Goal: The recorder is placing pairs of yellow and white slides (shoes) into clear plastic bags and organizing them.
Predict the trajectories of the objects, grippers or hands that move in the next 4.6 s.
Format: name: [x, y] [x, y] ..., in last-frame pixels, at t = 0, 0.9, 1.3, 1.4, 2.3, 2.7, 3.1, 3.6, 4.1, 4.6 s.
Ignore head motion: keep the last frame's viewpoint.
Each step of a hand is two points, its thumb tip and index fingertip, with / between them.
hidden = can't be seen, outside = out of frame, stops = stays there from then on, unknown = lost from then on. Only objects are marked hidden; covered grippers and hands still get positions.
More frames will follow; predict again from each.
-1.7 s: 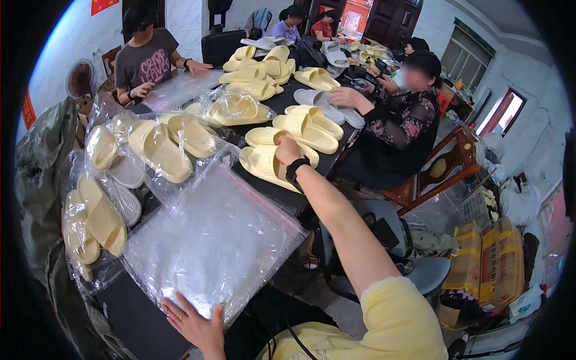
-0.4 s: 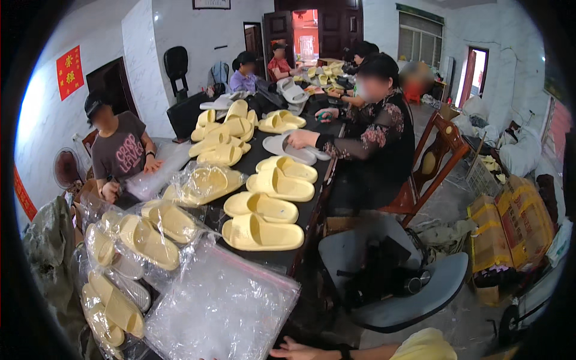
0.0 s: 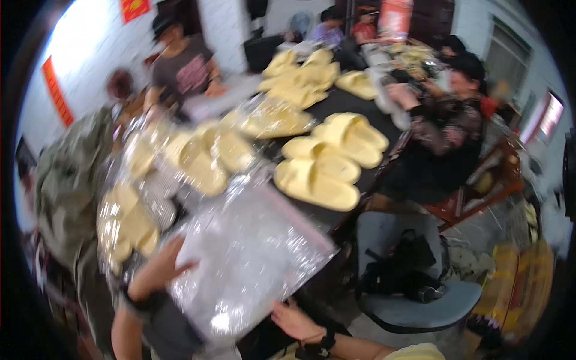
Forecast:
pair of yellow slides: [129, 220] [129, 220] [129, 220] [129, 220] [129, 220] [130, 214] [105, 207] [126, 253] [228, 278] [232, 274]
clear plastic bag: [129, 220] [129, 220] [129, 220] [129, 220] [129, 220] [127, 211] [105, 206] [129, 243] [238, 271] [237, 270]
left hand: [198, 269]/[184, 239] [198, 233]/[190, 235] [211, 225]/[202, 218] [215, 219]/[206, 219] [131, 244]/[116, 253] [129, 224]/[138, 228] [92, 221]/[98, 216] [81, 294]/[89, 282] [189, 287]/[200, 286] [201, 286]/[205, 282]
right hand: [276, 308]/[276, 296] [269, 302]/[279, 289] [271, 296]/[265, 290] [276, 297]/[269, 293] [304, 310]/[299, 306] [294, 322]/[290, 316] [293, 315]/[284, 309] [276, 310]/[256, 290] [334, 236]/[326, 222] [238, 180]/[221, 149]

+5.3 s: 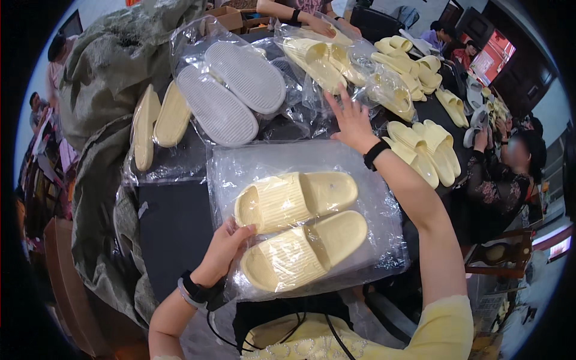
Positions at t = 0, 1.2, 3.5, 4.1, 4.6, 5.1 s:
pair of yellow slides: [300, 227] [297, 225] [303, 221] [302, 221] [456, 159] [293, 202]
clear plastic bag: [308, 225] [310, 226] [310, 216] [310, 218] [310, 210] [310, 215]
left hand: [251, 229]/[254, 221] [222, 216]/[236, 212] [241, 281]/[234, 273] [275, 264]/[247, 239] [301, 267]/[259, 235] [298, 268]/[266, 239]
right hand: [336, 134]/[330, 90] [359, 157]/[358, 155] [409, 205]/[404, 197] [315, 221]/[299, 205] [458, 153]/[460, 147] [302, 202]/[302, 195]

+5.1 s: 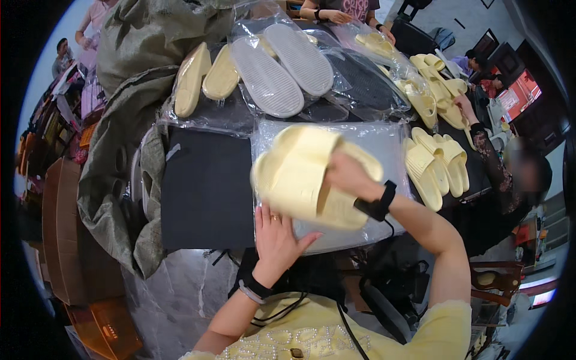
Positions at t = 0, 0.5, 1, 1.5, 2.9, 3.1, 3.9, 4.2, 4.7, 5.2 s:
pair of yellow slides: [315, 175] [379, 177] [405, 153] stops
pair of white slides: [282, 69] [282, 69] [282, 69] [282, 69] [316, 67] [325, 142] [330, 183] stops
clear plastic bag: [279, 63] [279, 63] [279, 63] [279, 63] [314, 67] [325, 142] [329, 187] [331, 188] stops
left hand: [312, 234]/[288, 202] [307, 233]/[272, 198] [311, 235]/[276, 199] [301, 235]/[273, 197] [200, 76]/[212, 55] [251, 148]/[260, 145] [279, 236]/[267, 208] [285, 232]/[266, 199] [294, 241]/[270, 205] [264, 226]/[252, 211]
right hand: [326, 173]/[326, 168] [393, 175]/[394, 170] [411, 159]/[413, 150] [384, 194]/[368, 189] [390, 193]/[368, 187] [394, 194]/[370, 186] [412, 183]/[401, 172] [398, 180]/[392, 178] [400, 187]/[402, 173] [429, 163]/[418, 160]

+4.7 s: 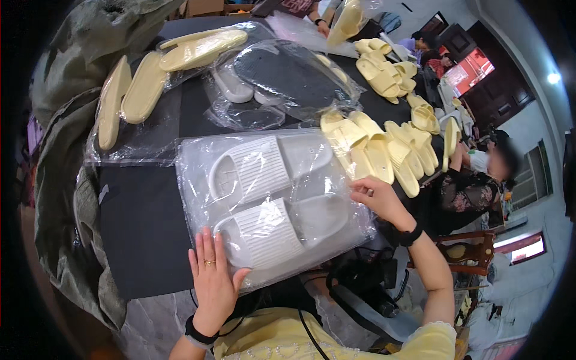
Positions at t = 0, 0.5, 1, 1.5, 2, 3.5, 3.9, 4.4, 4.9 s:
pair of white slides: [277, 200] [277, 200] [274, 202] [393, 169] [267, 236] [296, 229] [380, 142] [396, 133] [396, 133]
left hand: [249, 270]/[215, 236] [214, 259]/[198, 245] [253, 257]/[216, 224] [262, 259]/[223, 223] [250, 256]/[222, 224] [241, 259]/[223, 229] [243, 255]/[221, 225] [241, 259]/[222, 229] [250, 256]/[228, 224]
right hand: [357, 191]/[357, 176] [389, 168]/[376, 164] [299, 210]/[279, 183] [404, 173]/[397, 160] [323, 241]/[302, 224] [305, 230]/[307, 225] [389, 138]/[388, 134] [432, 132]/[443, 134] [366, 157]/[338, 146]

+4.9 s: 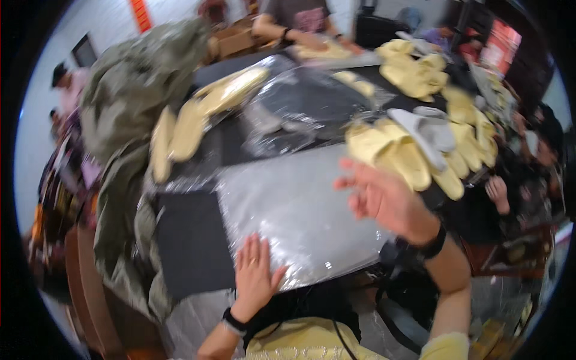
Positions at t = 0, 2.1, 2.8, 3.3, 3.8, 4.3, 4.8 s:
pair of yellow slides: [176, 137] [291, 191] [300, 208] [329, 228] [330, 208] [292, 218] [292, 218]
clear plastic bag: [184, 153] [283, 212] [280, 222] [316, 242] [315, 225] [291, 226] [301, 220]
left hand: [283, 269]/[263, 241] [236, 243]/[251, 211] [246, 263]/[243, 235] [303, 277]/[296, 257] [304, 284]/[288, 254] [296, 283]/[282, 269] [263, 278]/[252, 259]
right hand: [362, 168]/[341, 162] [323, 224]/[319, 203] [369, 197]/[337, 192] [372, 223]/[359, 214] [379, 170]/[359, 145] [376, 173]/[388, 167] [372, 151]/[367, 152]

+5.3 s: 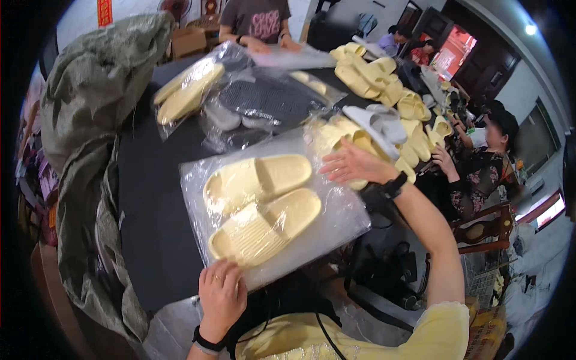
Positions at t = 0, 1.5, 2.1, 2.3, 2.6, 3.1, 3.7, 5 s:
pair of yellow slides: [261, 207] [261, 207] [261, 207] [301, 175] [387, 130] [243, 193] [346, 146] hidden
right hand: [345, 136]/[325, 155] [327, 175]/[323, 172] [278, 210]/[273, 196] [317, 174]/[309, 166] [401, 130]/[400, 127] [257, 186]/[265, 183] [354, 141]/[358, 140] [297, 215]/[271, 222]

